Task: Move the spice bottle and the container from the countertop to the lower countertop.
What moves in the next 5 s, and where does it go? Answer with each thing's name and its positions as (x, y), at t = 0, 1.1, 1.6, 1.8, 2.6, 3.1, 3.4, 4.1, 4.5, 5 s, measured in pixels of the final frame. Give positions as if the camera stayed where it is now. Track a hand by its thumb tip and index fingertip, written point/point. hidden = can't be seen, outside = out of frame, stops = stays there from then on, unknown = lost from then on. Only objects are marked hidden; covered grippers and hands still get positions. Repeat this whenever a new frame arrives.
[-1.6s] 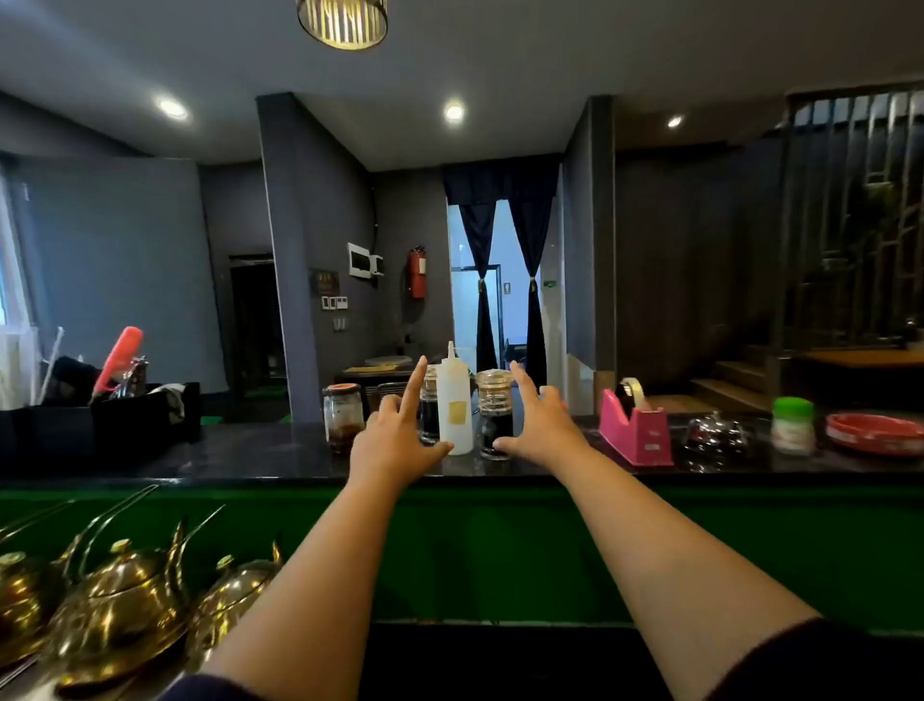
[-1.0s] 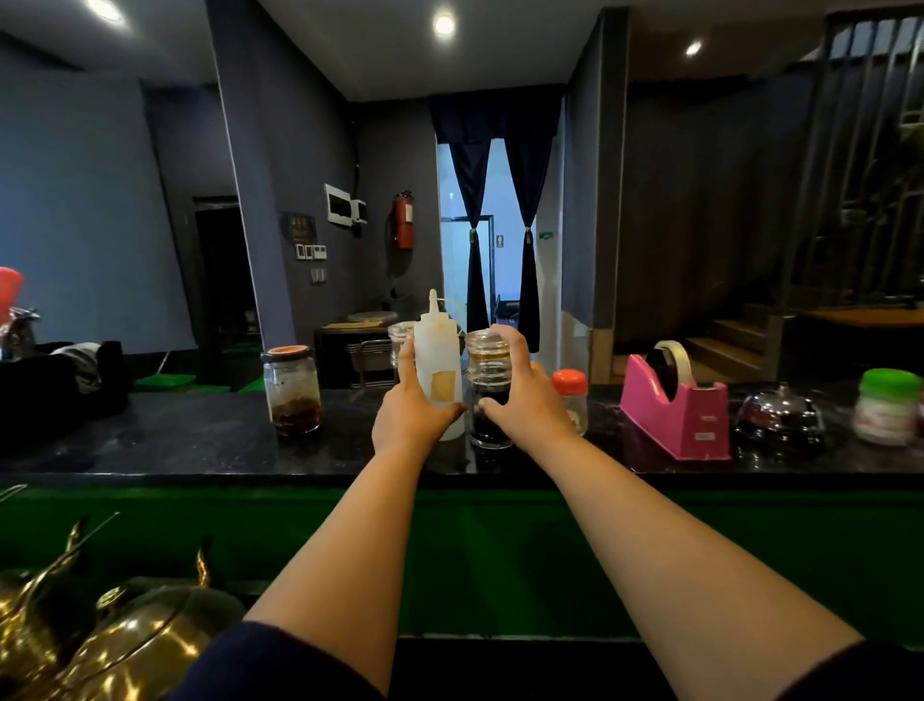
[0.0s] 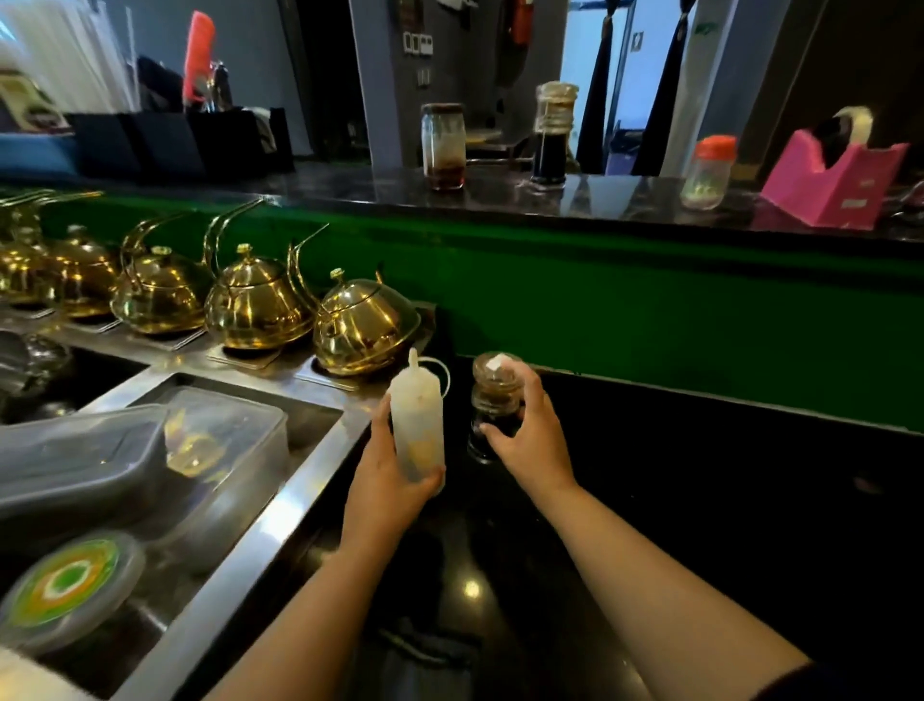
white plastic squeeze bottle: (417, 425) (418, 456) stops
glass sauce cruet with white sticker: (495, 405) (451, 418) stops
glass jar with orange-labelled lid: (443, 146) (443, 146) (443, 146) (443, 146) (454, 135) (492, 320) (490, 477) (469, 493) hidden hidden
glass cruet of dark sauce: (552, 134) (552, 134) (552, 134) (552, 134) (560, 129) (578, 306) (533, 414) (504, 444) (513, 440) (513, 440)
left hand: (446, 470)/(392, 388) (420, 487)/(387, 449) (456, 248)/(432, 209) (464, 190)/(433, 150) (477, 167)/(431, 85) (533, 368)/(463, 276) (528, 513)/(477, 444) (496, 526)/(444, 469) (519, 501)/(510, 427) (642, 293)/(672, 208)
right hand: (480, 424)/(506, 363) (478, 428)/(488, 371) (544, 207)/(559, 166) (531, 168)/(569, 138) (536, 152)/(563, 131) (549, 342)/(572, 299) (516, 462)/(530, 420) (492, 481)/(503, 445) (568, 452)/(581, 390) (762, 307)/(792, 223)

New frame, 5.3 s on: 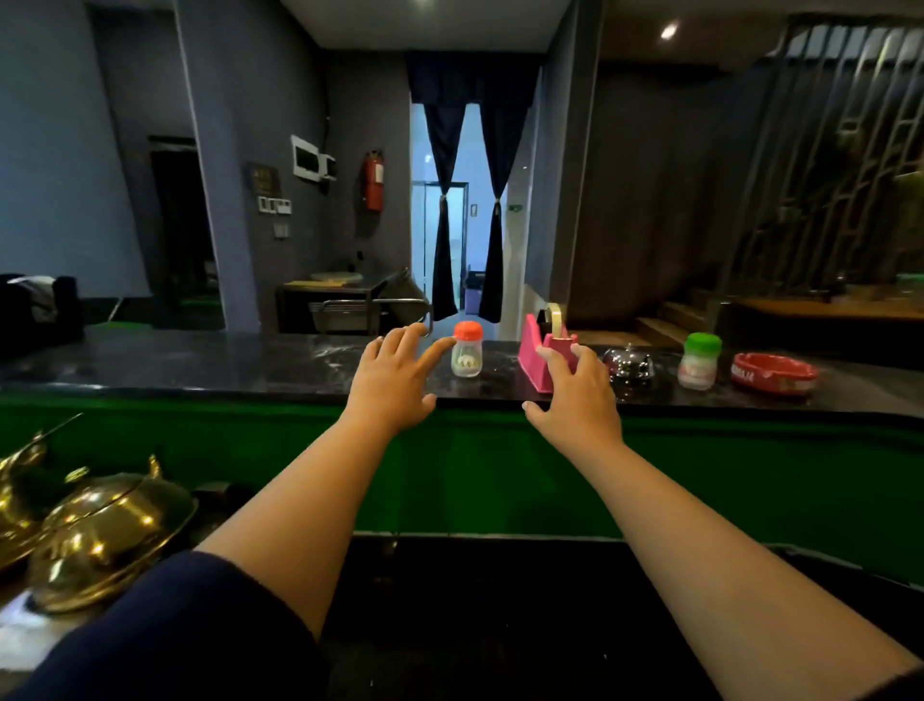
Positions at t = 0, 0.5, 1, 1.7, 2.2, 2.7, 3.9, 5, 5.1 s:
small shaker with red cap: (466, 350) (474, 344) (516, 344) (514, 430) (400, 620) outside outside stops
chrome service bell: (628, 367) (628, 367) (623, 363) (623, 389) (483, 558) (369, 687) hidden hidden hidden
left hand: (437, 390)/(450, 326) (488, 355)/(480, 318) (535, 346)/(520, 309) (534, 433)/(514, 390) (427, 628)/(392, 578) outside (515, 638)/(510, 564) (719, 370)/(708, 328) (719, 369)/(708, 330)
right hand: (526, 401)/(545, 345) (560, 345)/(590, 317) (605, 376)/(655, 344) (604, 403)/(635, 360) (471, 591)/(486, 519) outside/(369, 647) (645, 656)/(650, 581) (744, 381)/(775, 352) (746, 380)/(778, 352)

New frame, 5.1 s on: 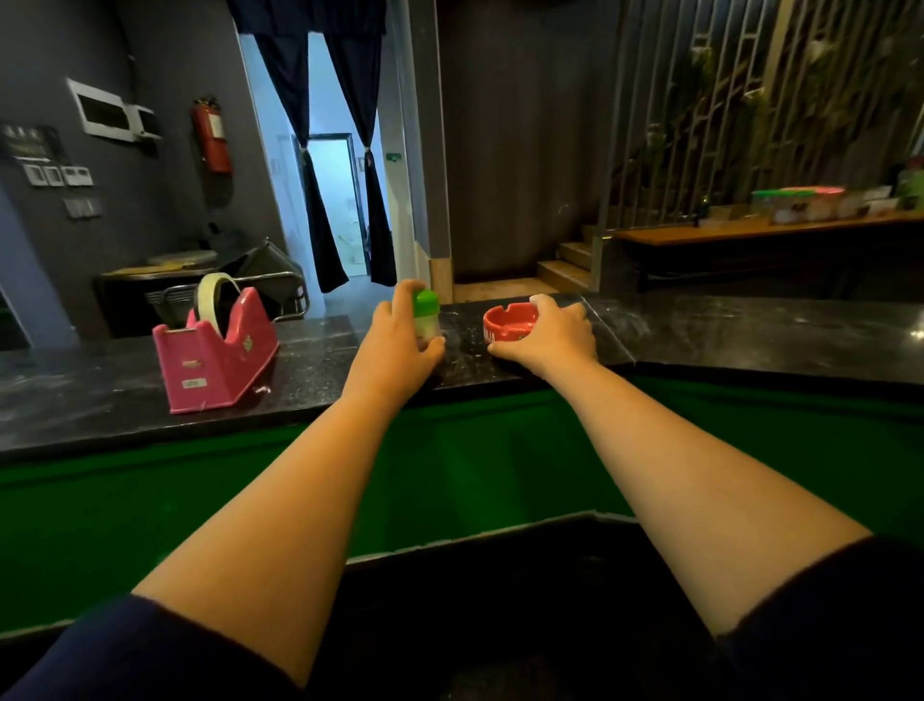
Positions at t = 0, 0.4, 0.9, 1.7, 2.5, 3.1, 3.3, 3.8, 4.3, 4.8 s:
small shaker with green cap: (424, 318) (293, 375) outside outside outside outside outside outside stops
red round ashtray: (514, 324) (434, 372) outside outside outside outside stops
left hand: (442, 336)/(424, 285) (319, 406)/(288, 328) outside outside outside outside outside outside (10, 666)/(8, 592) (104, 454)/(114, 404)
right hand: (487, 342)/(533, 299) (396, 412)/(470, 320) outside outside outside outside outside outside (121, 631)/(172, 526) (137, 376)/(225, 329)

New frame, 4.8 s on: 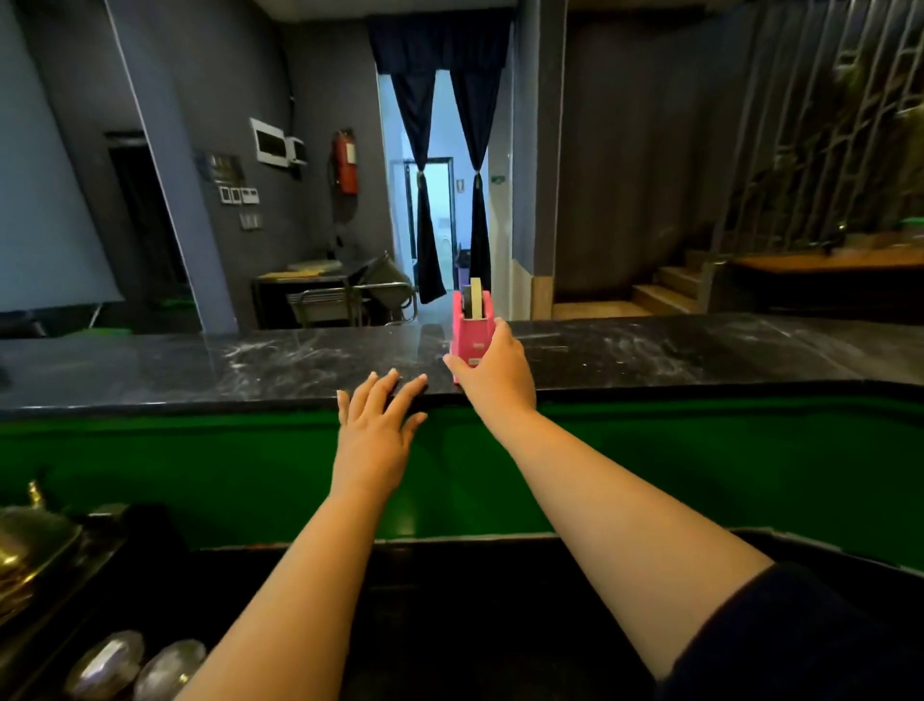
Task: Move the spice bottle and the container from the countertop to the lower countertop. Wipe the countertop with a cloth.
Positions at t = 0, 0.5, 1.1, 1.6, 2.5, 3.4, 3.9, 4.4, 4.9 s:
pink tape dispenser: (472, 325) (462, 345) (429, 580) outside outside stops
left hand: (420, 407)/(420, 371) (416, 399)/(418, 372) (414, 609)/(388, 548) outside outside outside outside outside outside
right hand: (443, 352)/(494, 321) (451, 353)/(488, 329) outside/(456, 646) outside outside outside outside outside outside

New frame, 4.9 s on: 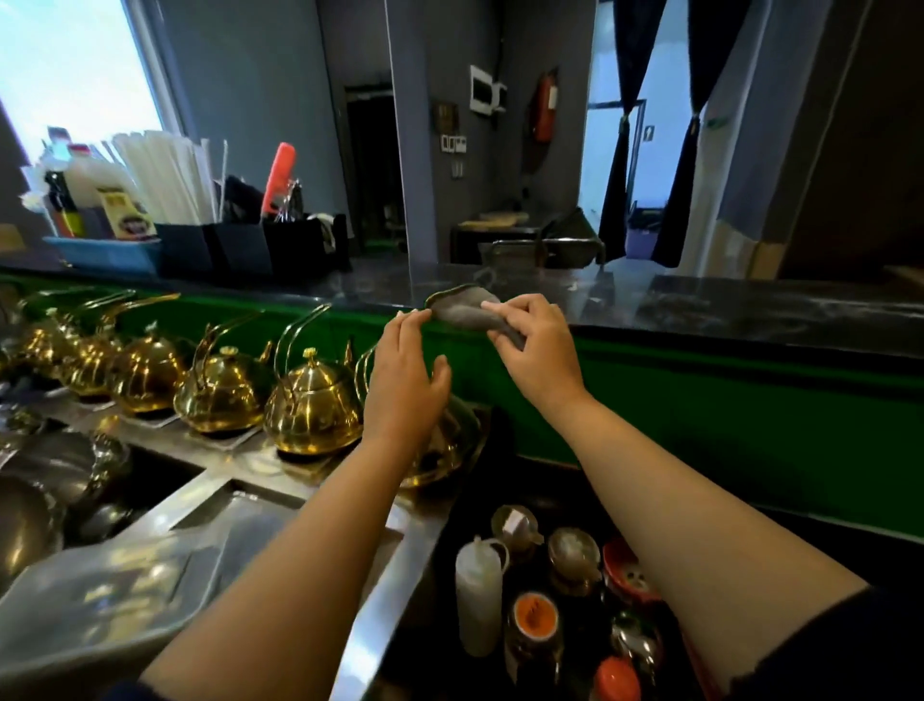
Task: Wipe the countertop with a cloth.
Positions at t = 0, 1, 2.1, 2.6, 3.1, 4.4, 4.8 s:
grey cleaning cloth: (471, 308) (427, 291) (498, 276) (510, 293) (543, 299) (659, 284) (646, 309)
left hand: (443, 355)/(425, 310) (383, 264)/(382, 253) (460, 267)/(443, 252) (475, 268)/(468, 254) (492, 257)/(489, 250) (592, 293)/(584, 281) (586, 286)/(586, 279)
right hand: (494, 333)/(488, 299) (412, 288)/(400, 282) (482, 271)/(487, 270) (486, 295)/(478, 284) (525, 300)/(518, 291) (635, 266)/(646, 269) (628, 303)/(617, 295)

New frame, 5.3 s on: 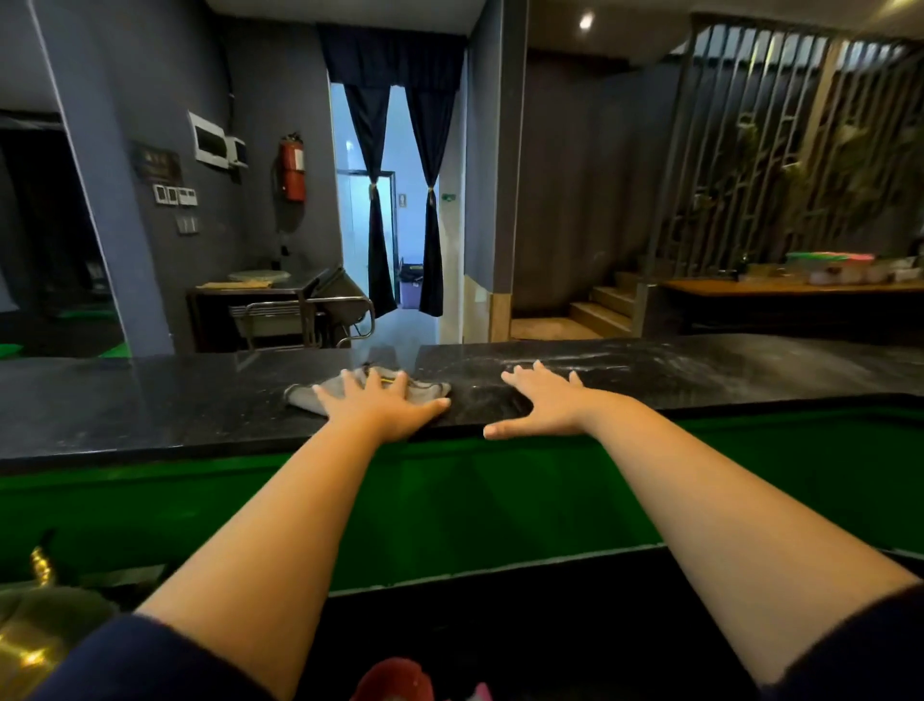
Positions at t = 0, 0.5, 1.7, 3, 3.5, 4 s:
grey cleaning cloth: (365, 392) (375, 356) (344, 395) (469, 380) (521, 348) (464, 367)
left hand: (445, 395)/(406, 371) (430, 349)/(405, 339) (381, 393)/(365, 383) (501, 371)/(485, 362) (553, 343)/(523, 338) (485, 359)/(473, 353)
right hand: (484, 430)/(500, 374) (523, 441)/(519, 370) (520, 442)/(546, 368) (625, 434)/(613, 367) stops

